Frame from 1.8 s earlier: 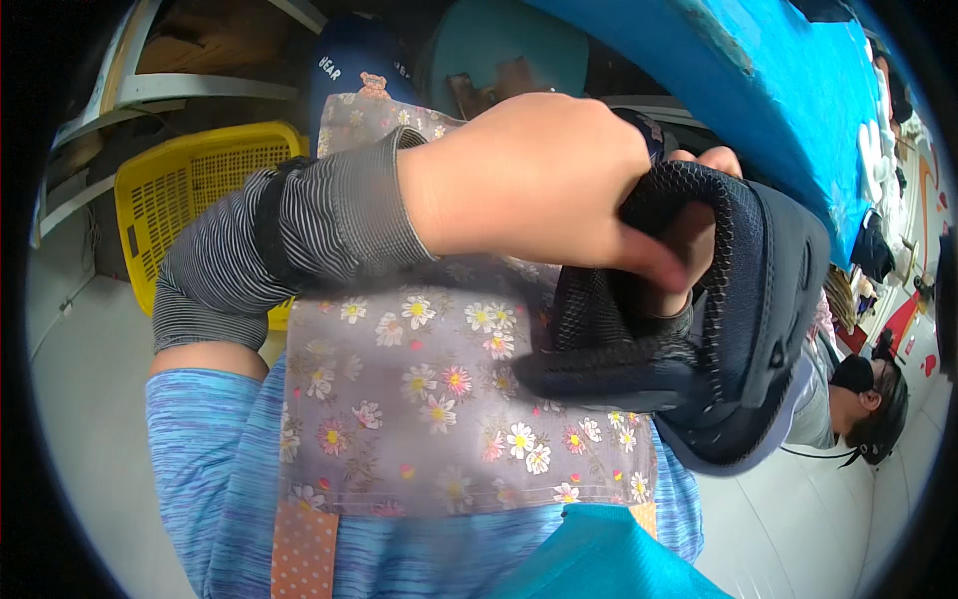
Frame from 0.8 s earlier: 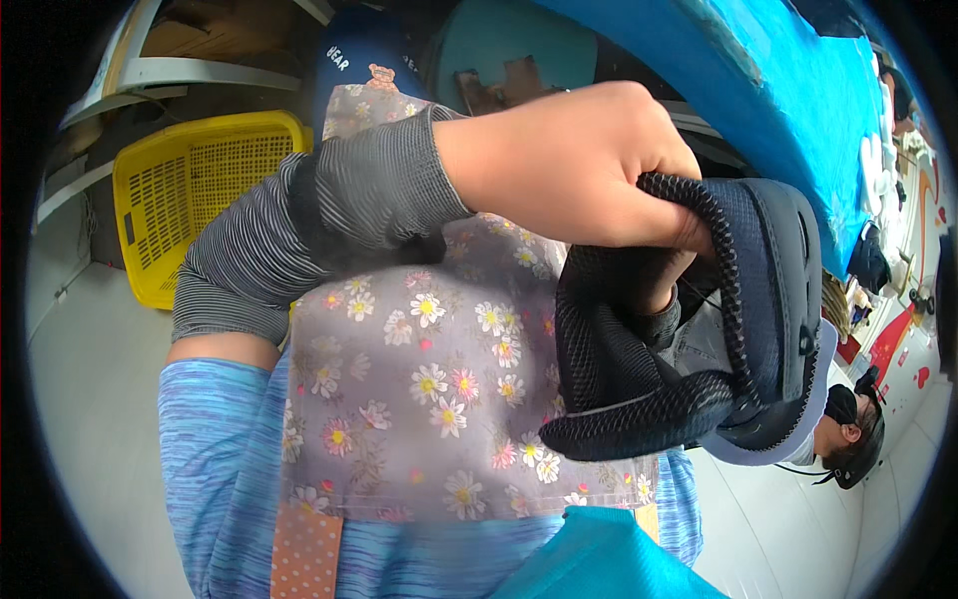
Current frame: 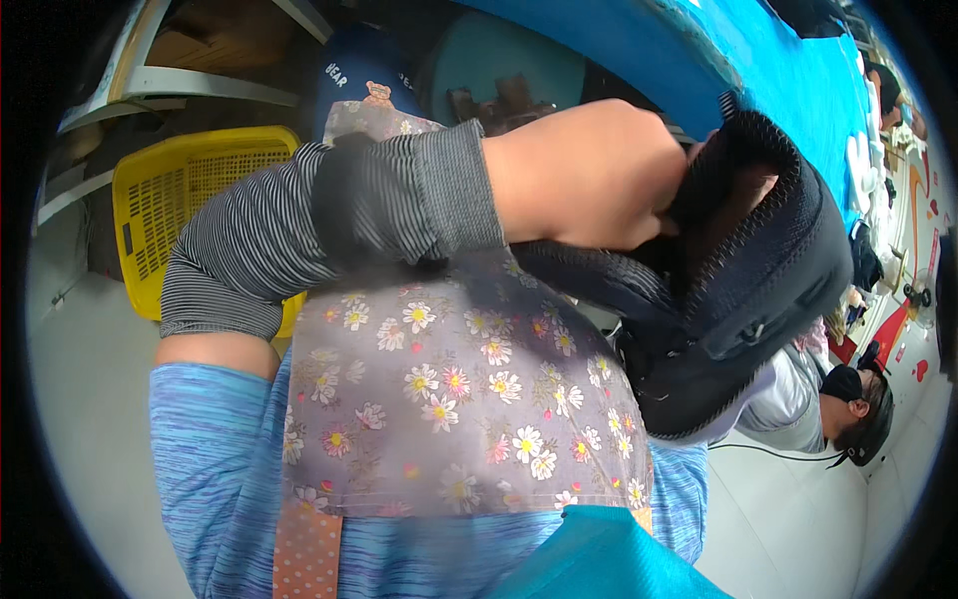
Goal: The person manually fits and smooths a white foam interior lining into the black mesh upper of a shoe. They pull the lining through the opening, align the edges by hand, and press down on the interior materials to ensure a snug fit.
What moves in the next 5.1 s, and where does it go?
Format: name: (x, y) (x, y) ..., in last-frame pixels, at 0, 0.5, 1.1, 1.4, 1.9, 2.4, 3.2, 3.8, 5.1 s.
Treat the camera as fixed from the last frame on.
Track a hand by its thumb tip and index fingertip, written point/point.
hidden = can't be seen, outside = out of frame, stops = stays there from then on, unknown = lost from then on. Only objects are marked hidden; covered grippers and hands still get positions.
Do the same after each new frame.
black mesh shoe upper: (718, 277) (709, 332) (727, 290) (708, 318) (697, 314) (721, 328) (717, 301) (720, 317) (701, 267)
left hand: (656, 230)/(628, 185) (670, 282)/(632, 237) (643, 324)/(589, 283) (613, 309)/(585, 255) (613, 295)/(566, 241) (602, 371)/(538, 304) (630, 292)/(602, 260) (689, 256)/(655, 218) (596, 224)/(574, 182)
right hand: (754, 158)/(698, 142) (749, 192)/(725, 200) (699, 228)/(681, 178) (667, 270)/(673, 195) (721, 210)/(695, 172) (642, 228)/(621, 181) (661, 223)/(651, 198) (792, 216)/(773, 183) (634, 165)/(629, 132)

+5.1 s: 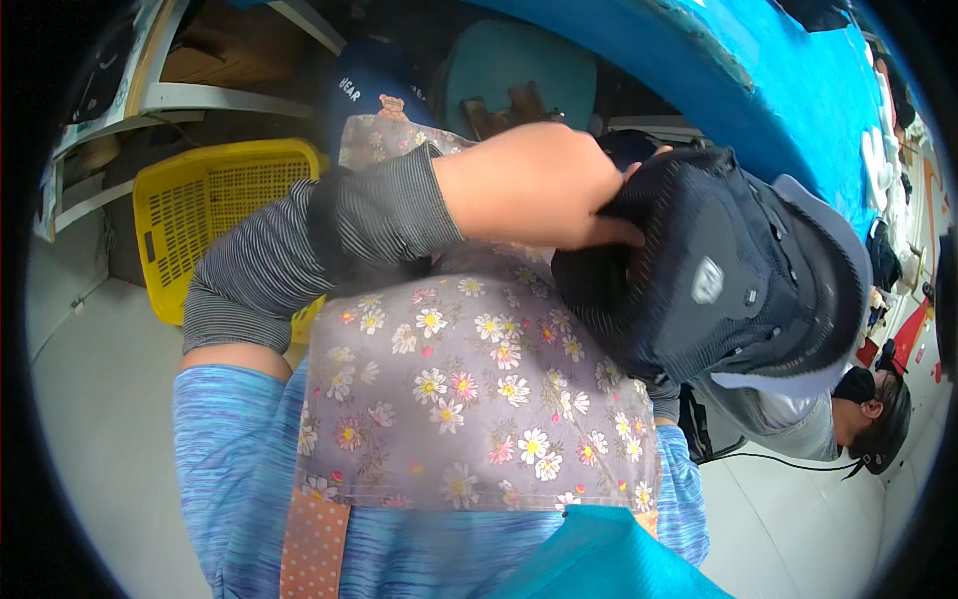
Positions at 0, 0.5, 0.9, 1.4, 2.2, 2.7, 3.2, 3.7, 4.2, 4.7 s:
black mesh shoe upper: (711, 277) (667, 167) (349, 22) (319, 126) (354, 198) (374, 243) (396, 247) (588, 65) (760, 151) (868, 173)
left hand: (608, 235)/(586, 193) (611, 69)/(621, 20) outside outside (565, 15)/outside outside outside (492, 4)/outside outside/(641, 34) (776, 260)/(837, 37)
right hand: (644, 176)/(639, 143) (637, 135)/(652, 119) (578, 130)/(645, 115) (604, 92)/(681, 92) (637, 53)/(673, 53) (530, 91)/(592, 65) (649, 65)/(607, 92) (607, 75)/(607, 50) (611, 193)/(643, 142) (743, 236)/(768, 141)

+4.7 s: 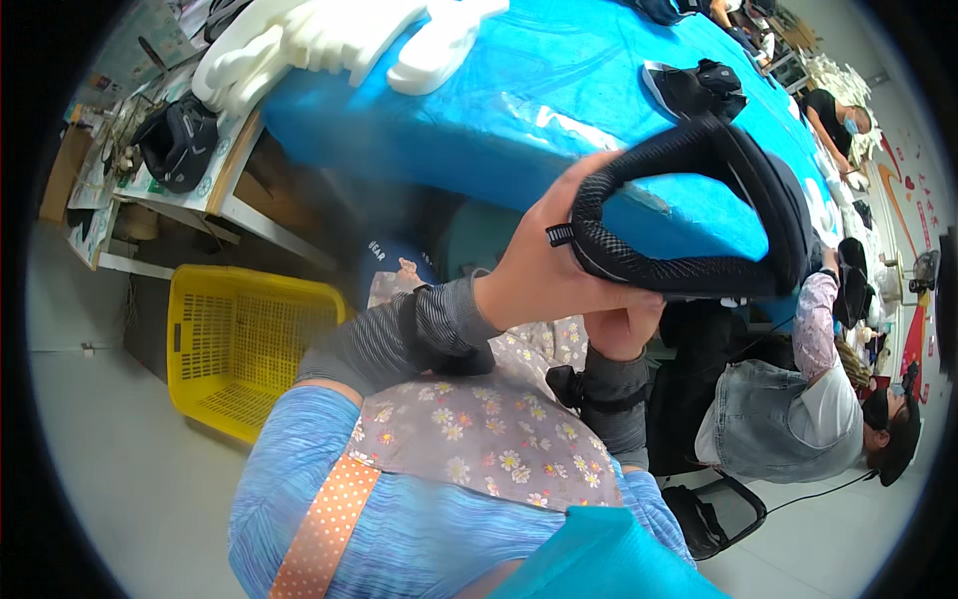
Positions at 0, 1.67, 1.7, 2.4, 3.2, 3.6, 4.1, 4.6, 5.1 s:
black mesh shoe upper: (696, 210) (601, 372) (605, 369) (604, 364) (636, 315) (663, 299) (637, 301) (592, 330) (582, 336)
left hand: (649, 292)/(623, 152) (601, 379)/(607, 363) (604, 378)/(612, 360) (588, 381)/(600, 359) (584, 354)/(613, 310) (588, 348)/(607, 320) (563, 364)/(561, 330) (557, 380)/(561, 342) (553, 360)/(561, 342)
right hand: (637, 294)/(645, 232) (609, 406)/(630, 371) (615, 402)/(635, 366) (610, 400)/(636, 375) (593, 360)/(638, 360) (630, 373)/(645, 360) (587, 360)/(629, 357) (596, 379)/(610, 360) (584, 373)/(595, 358)

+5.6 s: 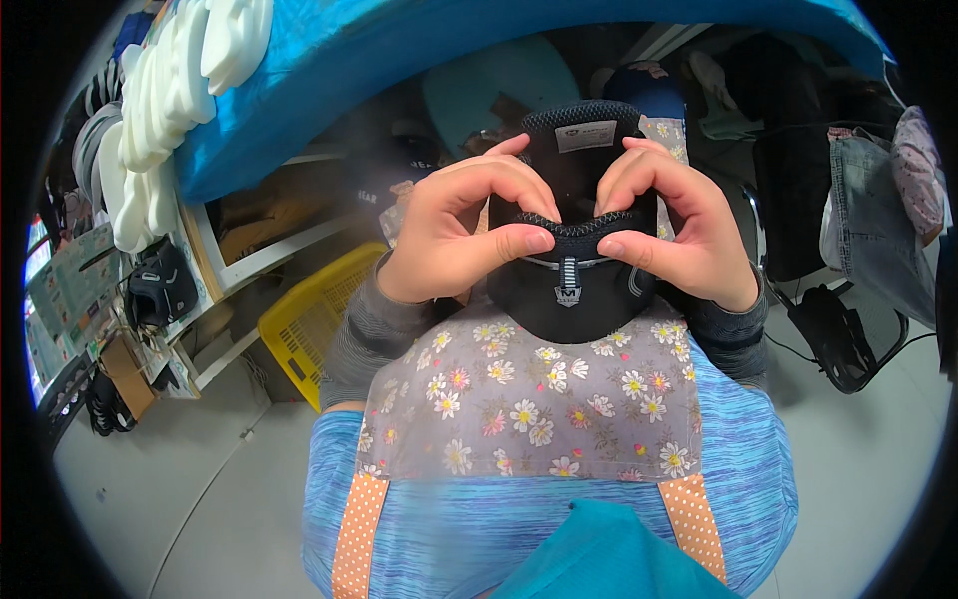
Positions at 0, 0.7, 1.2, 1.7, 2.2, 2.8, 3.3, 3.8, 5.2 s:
black mesh shoe upper: (576, 225) (556, 118) (608, 187) (624, 197) (627, 206) (616, 215) stops
left hand: (548, 246)/(537, 223) (446, 83)/(468, 87) (522, 88)/(546, 108) (564, 143)/(572, 128) (564, 162)/(579, 139) (558, 171)/(571, 159) (553, 164)/(568, 154) (567, 177)/(568, 151) (575, 199)/(571, 160)
right hand: (606, 251)/(615, 217) (831, 131)/(813, 130) (570, 182)/(558, 167) (585, 174)/(574, 210) (578, 210)/(567, 236) (555, 209)/(556, 235) (560, 197)/(550, 218) (573, 204)/(569, 226) (598, 211)/(590, 227)

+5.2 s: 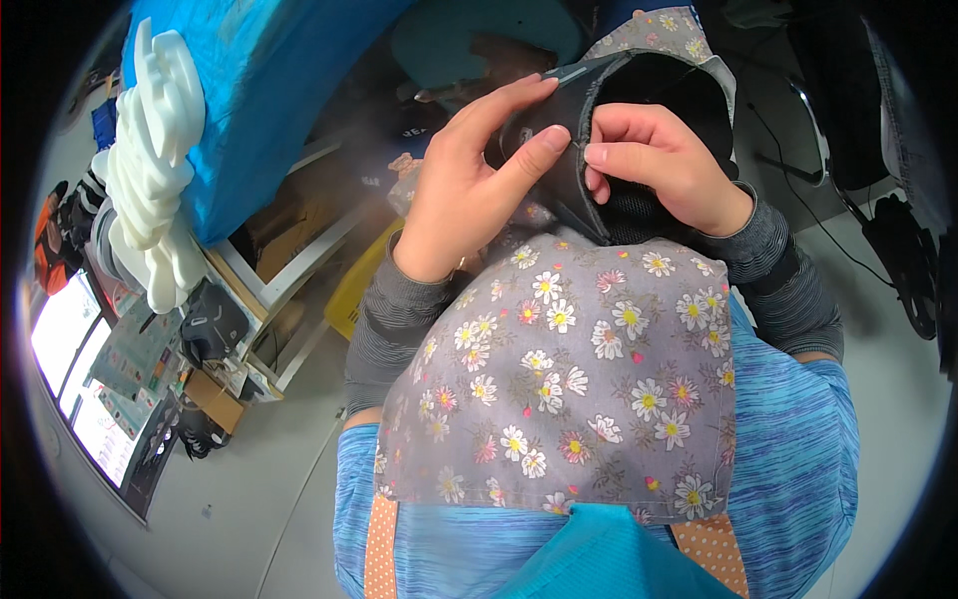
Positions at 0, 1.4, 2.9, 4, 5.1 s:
black mesh shoe upper: (617, 142) (614, 142) (620, 154) (636, 159) (643, 147)
left hand: (559, 143)/(546, 93) (588, 178)/(551, 99) (538, 193)/(556, 106) (544, 204)/(576, 131) (547, 195)/(576, 92)
right hand: (586, 154)/(582, 177) (586, 140)/(596, 169) (575, 198)/(599, 192) (602, 196)/(625, 209) (601, 174)/(620, 166)

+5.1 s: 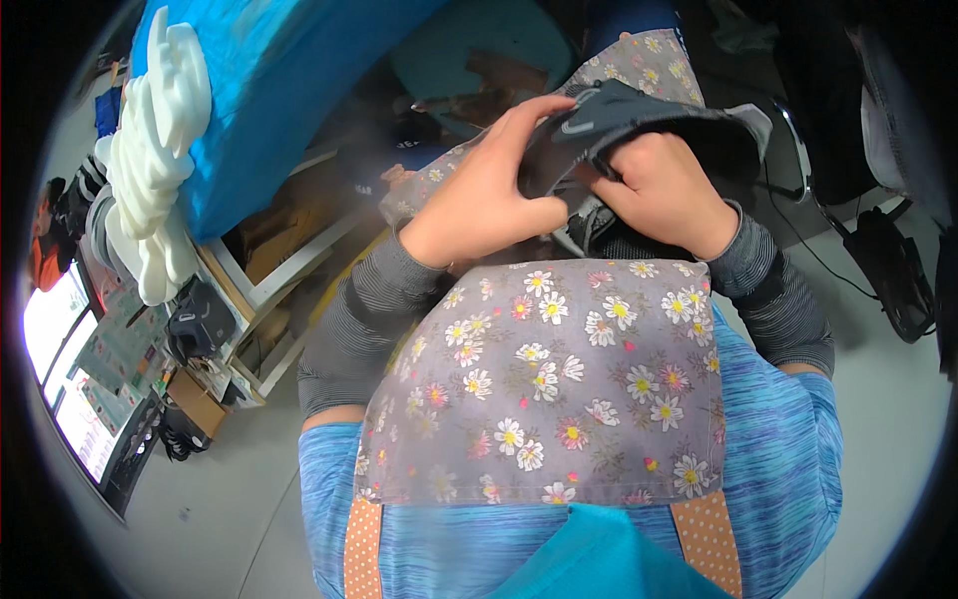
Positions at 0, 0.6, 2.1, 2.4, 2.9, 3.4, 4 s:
black mesh shoe upper: (629, 157) (645, 170) (432, 12) (431, 19) (448, 16) (464, 49) (505, 35)
left hand: (536, 199)/(567, 104) (535, 208)/(557, 143) (467, 130)/(476, 116) (462, 130)/(464, 115) (441, 140)/(415, 116) (432, 114)/(435, 95) (424, 121)/(440, 106)
right hand: (588, 182)/(606, 176) (624, 193)/(615, 161) outside/(434, 2) outside/(447, 16) (564, 11)/(474, 20) (554, 50)/(479, 53) (509, 67)/(487, 47)

